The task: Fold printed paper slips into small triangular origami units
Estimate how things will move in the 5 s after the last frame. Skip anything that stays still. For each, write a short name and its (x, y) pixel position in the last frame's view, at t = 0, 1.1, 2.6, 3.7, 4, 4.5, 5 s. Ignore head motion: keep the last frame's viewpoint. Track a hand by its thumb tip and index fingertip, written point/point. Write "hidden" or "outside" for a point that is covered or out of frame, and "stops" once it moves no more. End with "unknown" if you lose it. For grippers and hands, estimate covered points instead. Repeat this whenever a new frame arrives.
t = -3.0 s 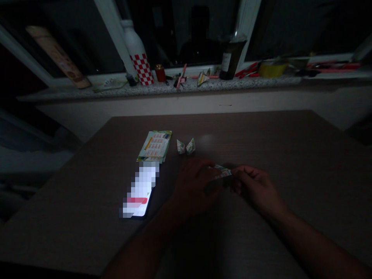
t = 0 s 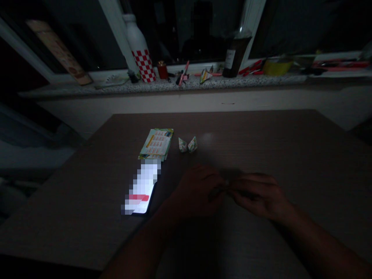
folded printed paper slip: (227, 186) (230, 180) (233, 186) (238, 202) (238, 205) (234, 205) (233, 205)
left hand: (224, 193)/(224, 189) (206, 181)/(206, 180) (216, 186)/(217, 186) (228, 184)/(226, 186) (230, 188)/(228, 189) (226, 187)/(226, 189) (224, 188)/(225, 190)
right hand: (232, 193)/(227, 193) (245, 183)/(244, 185) (234, 189)/(231, 188) (231, 187)/(229, 193) (230, 190)/(230, 196) (229, 192)/(228, 195) (228, 190)/(229, 198)

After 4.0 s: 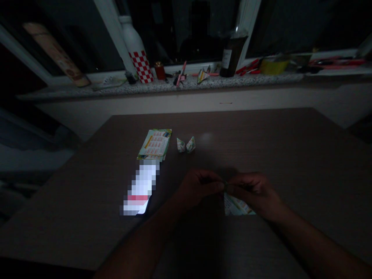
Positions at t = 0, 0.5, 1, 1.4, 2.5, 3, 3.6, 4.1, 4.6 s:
folded printed paper slip: (234, 204) (230, 204) (230, 204) (228, 202) (229, 187) (225, 185) (225, 184) (237, 189) (238, 190)
left hand: (226, 188)/(224, 188) (223, 186)/(222, 188) (220, 187)/(222, 189) (222, 188)/(222, 189) (224, 177)/(222, 181) (220, 173)/(220, 178) (218, 175)/(217, 168) (227, 181)/(229, 180) (229, 187)/(228, 185)
right hand: (227, 189)/(226, 195) (225, 191)/(225, 194) (224, 190)/(226, 197) (226, 189)/(225, 195) (231, 172)/(227, 174) (231, 180)/(224, 179) (228, 180)/(229, 167) (231, 186)/(229, 179) (226, 190)/(232, 187)

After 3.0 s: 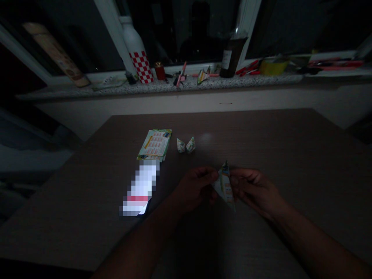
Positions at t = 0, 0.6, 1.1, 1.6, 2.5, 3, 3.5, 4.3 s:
folded printed paper slip: (225, 186) (225, 184) (237, 190) (238, 191) (226, 174) (227, 176) (225, 185) (223, 190)
left hand: (220, 173)/(220, 179) (218, 176)/(217, 168) (227, 182)/(229, 181) (229, 188)/(228, 185) (219, 190)/(223, 185) (221, 185)/(219, 178) (224, 182)/(226, 182) (219, 182)/(219, 185)
right hand: (231, 180)/(224, 179) (228, 181)/(229, 168) (231, 187)/(229, 180) (226, 190)/(232, 188) (234, 192)/(229, 183) (232, 181)/(233, 178) (230, 188)/(231, 186) (229, 188)/(229, 190)

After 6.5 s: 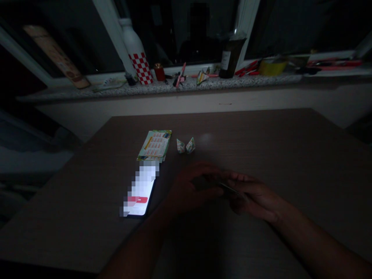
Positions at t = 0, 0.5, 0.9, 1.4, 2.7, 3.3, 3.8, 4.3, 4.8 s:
left hand: (224, 194)/(225, 178) (218, 185)/(218, 185) (218, 184)/(219, 184) (221, 188)/(217, 188) (226, 190)/(215, 191) (227, 190)/(217, 191) (223, 182)/(222, 184) (223, 183)/(223, 187) (221, 179)/(221, 184)
right hand: (228, 184)/(219, 178) (231, 179)/(227, 171) (224, 186)/(223, 181) (225, 185)/(224, 188) (229, 181)/(226, 188) (234, 176)/(233, 191) (226, 182)/(231, 193) (226, 182)/(224, 184) (227, 180)/(226, 183)

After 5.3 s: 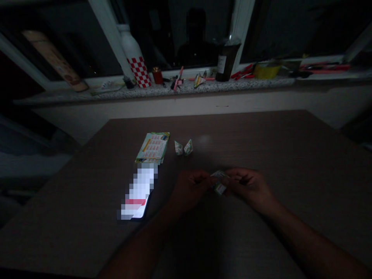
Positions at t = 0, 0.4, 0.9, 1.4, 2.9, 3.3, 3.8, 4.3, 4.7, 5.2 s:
folded printed paper slip: (219, 182) (217, 177) (217, 176) (220, 180) (224, 192) (223, 187) (223, 187) (223, 187) (223, 191) (223, 190)
left hand: (217, 178)/(214, 186) (221, 183)/(218, 178) (208, 170)/(207, 163) (215, 183)/(215, 183) (222, 192)/(222, 194) (219, 191)/(219, 186) (221, 194)/(220, 195) (211, 189)/(212, 188) (219, 194)/(218, 193) (216, 193)/(216, 193)
right hand: (223, 179)/(222, 182) (223, 180)/(221, 179) (229, 181)/(226, 180) (230, 184)/(229, 183) (228, 192)/(229, 193) (229, 190)/(230, 191) (224, 197)/(224, 197) (232, 189)/(233, 192) (227, 195)/(228, 197) (229, 193)/(230, 197)

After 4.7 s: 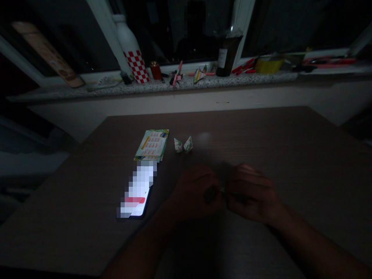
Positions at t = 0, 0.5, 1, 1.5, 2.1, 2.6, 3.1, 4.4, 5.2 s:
folded printed paper slip: (223, 191) (223, 189) (225, 188) (226, 188) (223, 181) (222, 183) (225, 187) (222, 181) (224, 182)
left hand: (218, 193)/(217, 193) (216, 192)/(216, 192) (220, 193)/(221, 190) (219, 192)/(220, 193) (215, 186)/(215, 183) (218, 187)/(218, 184) (220, 191)/(224, 192) (215, 182)/(216, 184) (214, 185)/(217, 185)
right hand: (226, 194)/(228, 197) (229, 192)/(230, 196) (231, 192)/(230, 194) (234, 189)/(235, 191) (233, 183)/(233, 184) (230, 187)/(229, 185) (228, 193)/(228, 194) (233, 185)/(230, 183) (236, 186)/(234, 184)

